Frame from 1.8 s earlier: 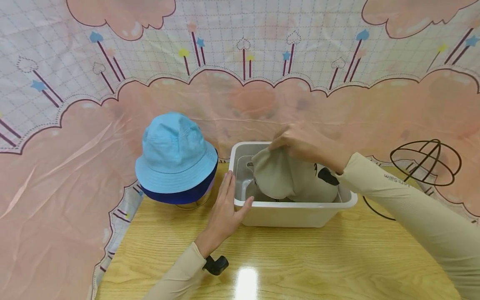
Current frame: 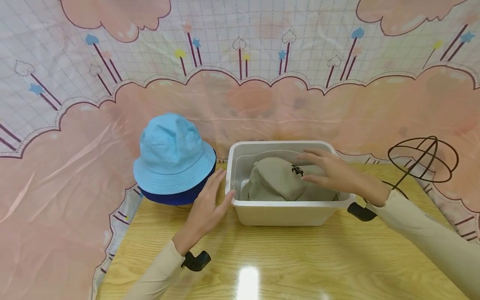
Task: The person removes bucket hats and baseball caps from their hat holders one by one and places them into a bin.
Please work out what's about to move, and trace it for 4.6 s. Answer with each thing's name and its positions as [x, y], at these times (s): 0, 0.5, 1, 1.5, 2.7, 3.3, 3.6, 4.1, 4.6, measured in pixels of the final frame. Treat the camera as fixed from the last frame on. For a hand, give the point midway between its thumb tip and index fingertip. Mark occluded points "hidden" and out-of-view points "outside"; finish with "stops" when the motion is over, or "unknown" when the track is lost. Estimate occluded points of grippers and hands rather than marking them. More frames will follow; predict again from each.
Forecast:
light blue bucket hat: [173, 155] [173, 155] [173, 155] [173, 155] [175, 157] [175, 159] [175, 158] [175, 155] [174, 144]
left hand: [224, 181] [211, 168] [199, 154] [176, 133] [166, 129] [170, 126] [170, 128] [163, 123] [154, 108]
right hand: [294, 169] [320, 172] [338, 186] [332, 190] stops

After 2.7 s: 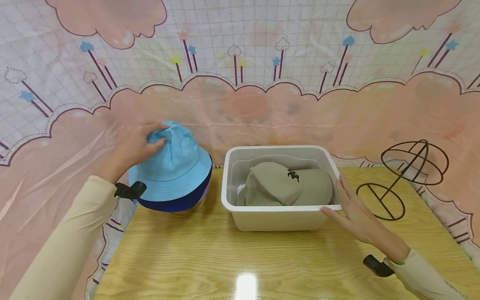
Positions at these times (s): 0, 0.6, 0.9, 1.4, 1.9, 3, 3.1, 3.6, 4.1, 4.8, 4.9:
light blue bucket hat: [171, 163] [171, 164] [172, 163] [172, 161] [171, 149] [182, 133] [184, 130] [200, 125] [239, 129] [274, 144] [277, 147]
left hand: [162, 134] [166, 131] [166, 133] [158, 128] [150, 114] [166, 89] [166, 85] [189, 79] [227, 81] [263, 102] [266, 105]

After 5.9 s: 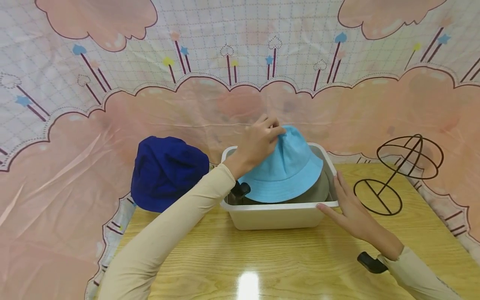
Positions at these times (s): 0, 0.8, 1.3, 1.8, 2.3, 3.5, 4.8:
light blue bucket hat: [281, 166] [281, 176] [280, 175] stops
left hand: [276, 132] [277, 154] [276, 153] [261, 146] [235, 136] [176, 145] [153, 149]

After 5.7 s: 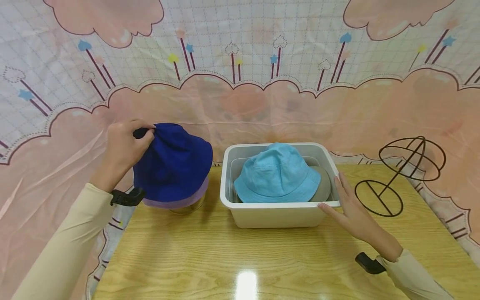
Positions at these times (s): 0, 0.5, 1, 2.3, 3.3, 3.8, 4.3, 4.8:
navy blue bucket hat: [173, 163] [175, 158] [176, 154] [205, 144] [256, 145] [276, 160] [286, 172] [281, 169]
left hand: [148, 128] [150, 120] [150, 114] [184, 96] [244, 97] [265, 113] [277, 129] [275, 133]

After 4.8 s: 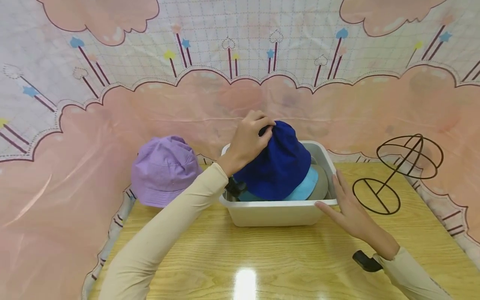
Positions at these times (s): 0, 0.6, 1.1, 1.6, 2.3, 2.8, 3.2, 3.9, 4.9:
left hand: [269, 126] [273, 130] [273, 138] [268, 136] [237, 124] [223, 126] [207, 127] [187, 130] [168, 140]

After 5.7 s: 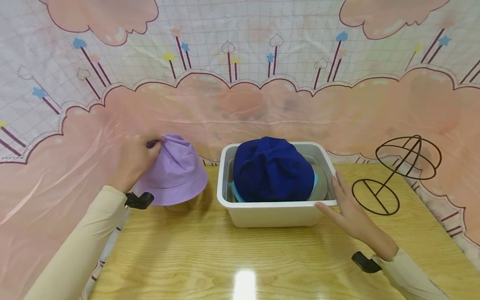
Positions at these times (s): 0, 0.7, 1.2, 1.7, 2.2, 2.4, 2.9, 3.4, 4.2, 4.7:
lavender bucket hat: [171, 170] [173, 166] [175, 158] [176, 155] [177, 153] [177, 153] [181, 152] [193, 147] [234, 123] [262, 125]
left hand: [157, 140] [157, 134] [154, 124] [152, 118] [153, 113] [154, 112] [157, 107] [167, 98] [210, 72] [247, 76]

